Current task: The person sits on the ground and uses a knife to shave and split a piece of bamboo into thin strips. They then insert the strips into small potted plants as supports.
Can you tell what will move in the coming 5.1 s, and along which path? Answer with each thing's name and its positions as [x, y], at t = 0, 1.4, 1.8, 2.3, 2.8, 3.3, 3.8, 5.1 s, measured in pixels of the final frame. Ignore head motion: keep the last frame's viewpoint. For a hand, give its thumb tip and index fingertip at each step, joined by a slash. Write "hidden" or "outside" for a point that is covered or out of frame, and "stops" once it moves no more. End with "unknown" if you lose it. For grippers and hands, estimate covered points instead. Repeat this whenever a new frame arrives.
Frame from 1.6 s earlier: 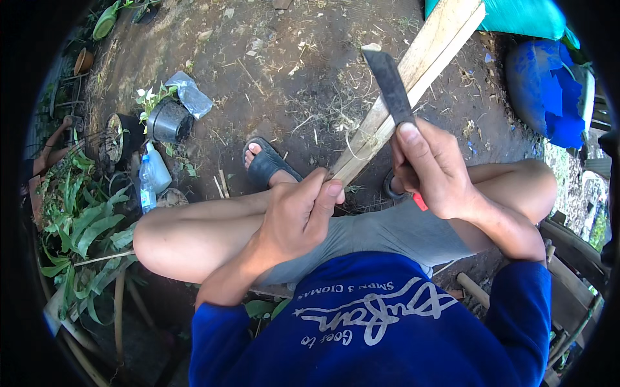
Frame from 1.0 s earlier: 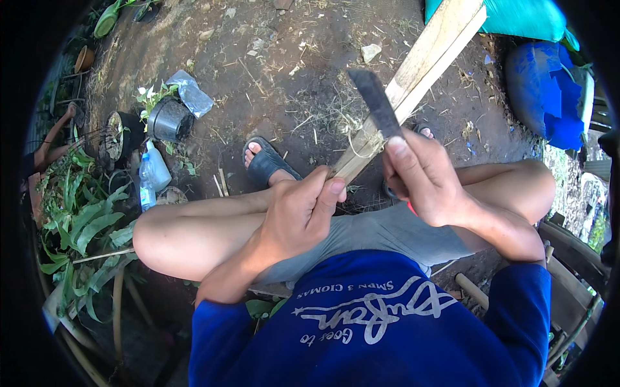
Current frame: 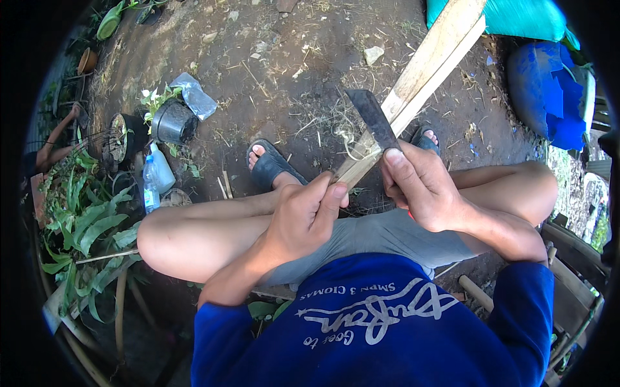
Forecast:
utility knife with red handle: [387, 143] [448, 101] [396, 130] [387, 135] [408, 113] [402, 116] [387, 141] [405, 112]
wide bamboo slat: [405, 89] [404, 104] [394, 90] [395, 99] [385, 107] [378, 108] [386, 95] [376, 108]
thin bamboo strip: [417, 104] [414, 117] [408, 99] [410, 107] [397, 118] [391, 120] [399, 105] [391, 119]
left hand: [345, 183]/[341, 199] [355, 194]/[353, 206] [352, 186]/[349, 204] [351, 193]/[348, 206] [350, 191]/[348, 204] [351, 187]/[349, 201] [348, 189]/[346, 204] [351, 192]/[348, 204]
right hand: [400, 138]/[398, 172] [427, 100]/[428, 124] [404, 131]/[389, 160] [390, 137]/[395, 181] [415, 109]/[408, 155] [410, 123]/[405, 165] [399, 133]/[398, 172] [409, 121]/[405, 165]

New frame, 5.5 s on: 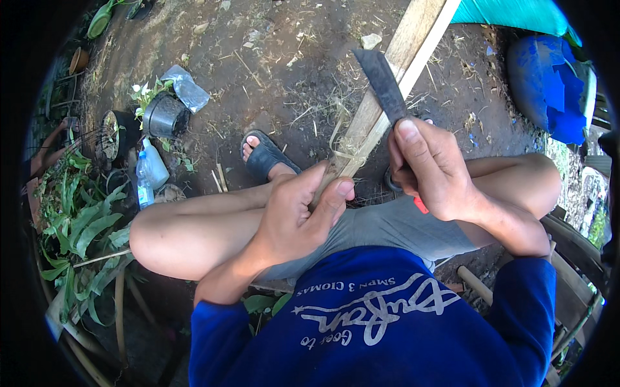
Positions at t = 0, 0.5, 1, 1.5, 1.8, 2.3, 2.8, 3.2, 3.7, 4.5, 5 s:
utility knife with red handle: [397, 118] [393, 118] [376, 148] [383, 138] [377, 142] [382, 130] [389, 116] [384, 118] [399, 114] [386, 127] [398, 120]
wide bamboo slat: [381, 89] [384, 84] [390, 83] [391, 78] [392, 80] [390, 75] [399, 60] [395, 67] [398, 68] [397, 79] [395, 75]
thin bamboo strip: [398, 97] [399, 94] [407, 94] [407, 90] [407, 92] [405, 87] [417, 69] [410, 76] [413, 77] [412, 86] [411, 82]
right hand: [408, 124]/[403, 166] [402, 117]/[400, 162] [381, 153]/[389, 184] [395, 130]/[397, 167] [384, 145]/[389, 180] [383, 141]/[385, 167] [393, 125]/[396, 163] [381, 129]/[385, 164] [407, 118]/[398, 154] [392, 131]/[394, 165] [400, 123]/[397, 158]

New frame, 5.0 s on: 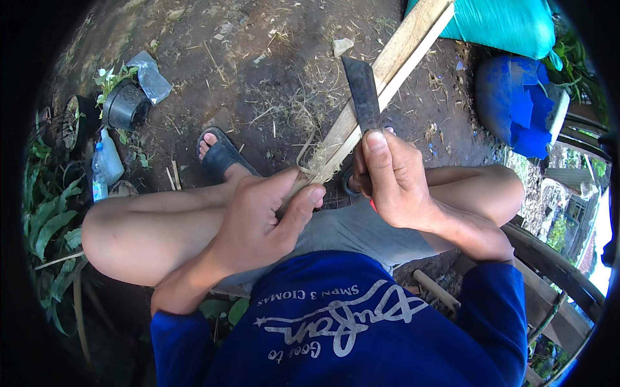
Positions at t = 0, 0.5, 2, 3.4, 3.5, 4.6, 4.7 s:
utility knife with red handle: [370, 128] [380, 116] [371, 125] [362, 131] [386, 110] [353, 138] [339, 152]
wide bamboo slat: [373, 82] [365, 93] [365, 91] [372, 86] [365, 95] [370, 85] [375, 88]
thin bamboo strip: [388, 91] [381, 102] [381, 100] [387, 94] [380, 105] [385, 95] [391, 94]
right hand: [373, 131]/[365, 167] [376, 128]/[366, 167] [377, 130]/[368, 164] [358, 140]/[357, 167] [367, 135]/[361, 161] [347, 150]/[345, 169] [344, 154]/[342, 171]

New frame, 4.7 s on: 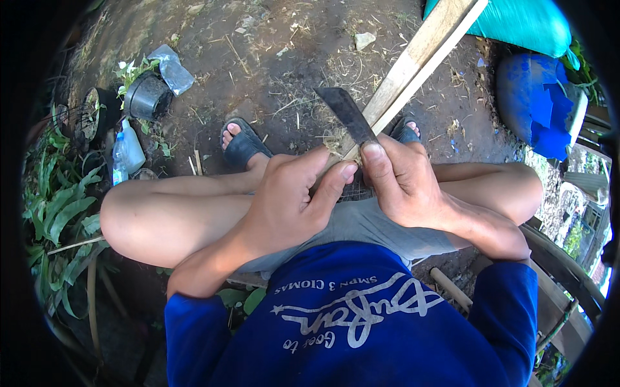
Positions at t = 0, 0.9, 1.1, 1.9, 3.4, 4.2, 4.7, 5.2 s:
utility knife with red handle: [364, 139] [468, 96] [490, 95] [555, 134] [509, 184] [464, 146] [434, 143] [423, 137]
wide bamboo slat: [399, 77] [368, 60] [340, 47] [258, 14] [258, 6] [248, 7] [242, 12] [263, 9]
thin bamboo strip: [415, 84] [427, 88] [447, 80] [376, 8] [384, 5] outside outside outside
left hand: [350, 170]/[336, 183] [334, 162]/[329, 159] [323, 143]/[316, 139] [222, 91]/[211, 79] [257, 75]/[253, 99] [251, 67]/[234, 84] [266, 73]/[230, 76] [276, 83]/[249, 84]
right hand: [369, 141]/[367, 159] [432, 87]/[431, 74] [461, 80]/[468, 62] [511, 91]/[530, 88] [458, 113]/[489, 110] [407, 115]/[435, 80] [392, 121]/[418, 72] [393, 121]/[407, 65]

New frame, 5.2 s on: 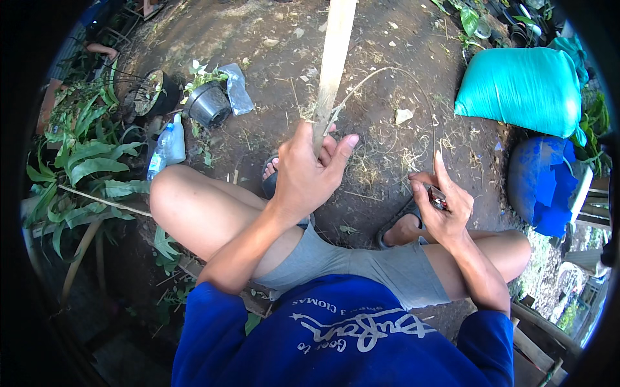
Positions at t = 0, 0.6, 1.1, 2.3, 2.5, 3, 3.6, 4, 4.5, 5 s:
utility knife with red handle: [437, 199] [476, 196] [486, 173] hidden hidden [434, 147] [412, 159] [439, 159] hidden hidden
wide bamboo slat: [332, 68] [369, 33] [383, 9] [334, 124] [340, 151] [340, 151] [340, 151] [340, 151] hidden hidden
thin bamboo strip: [405, 72] [416, 81] [426, 87] [383, 131] [392, 125] [386, 142] [370, 149] [374, 146] hidden hidden
left hand: [352, 140]/[330, 134] [348, 131]/[331, 138] [330, 113]/[316, 118] [315, 135]/[301, 112] [349, 140]/[338, 99] [350, 134]/[346, 115] [343, 137]/[347, 133] [338, 135]/[338, 145] unknown
right hand: [418, 186]/[436, 149] [462, 183]/[460, 153] [490, 174]/[475, 142] [426, 180]/[428, 177] [430, 175]/[432, 176] [420, 180]/[420, 180] [401, 163]/[396, 152] [438, 162]/[427, 152] unknown

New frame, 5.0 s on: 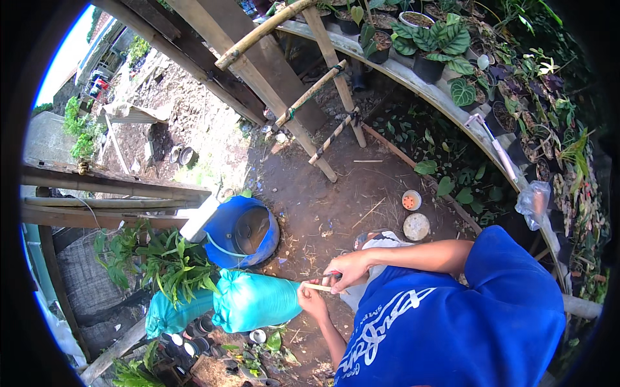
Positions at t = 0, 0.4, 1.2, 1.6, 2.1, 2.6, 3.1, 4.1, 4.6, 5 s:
utility knife with red handle: [327, 277] [335, 280] [459, 176] [503, 175] [527, 135] [524, 127] [518, 130] [512, 131] stops
thin bamboo strip: [318, 286] [313, 290] [430, 152] [494, 138] [527, 117] [518, 122] [516, 120] stops
left hand: [309, 284]/[308, 280] [296, 287]/[293, 282] [400, 129]/[401, 119] [485, 109]/[489, 102] [525, 106]/[526, 105] [513, 118]/[513, 119] [513, 116]/[513, 116] [515, 115]/[516, 117] stops
right hand: [336, 294]/[327, 288] [333, 297]/[327, 294] [450, 190]/[446, 187] [492, 172]/[492, 172] [516, 126]/[516, 127] [514, 117]/[513, 120] [510, 122]/[509, 124] [507, 125]/[509, 127] stops

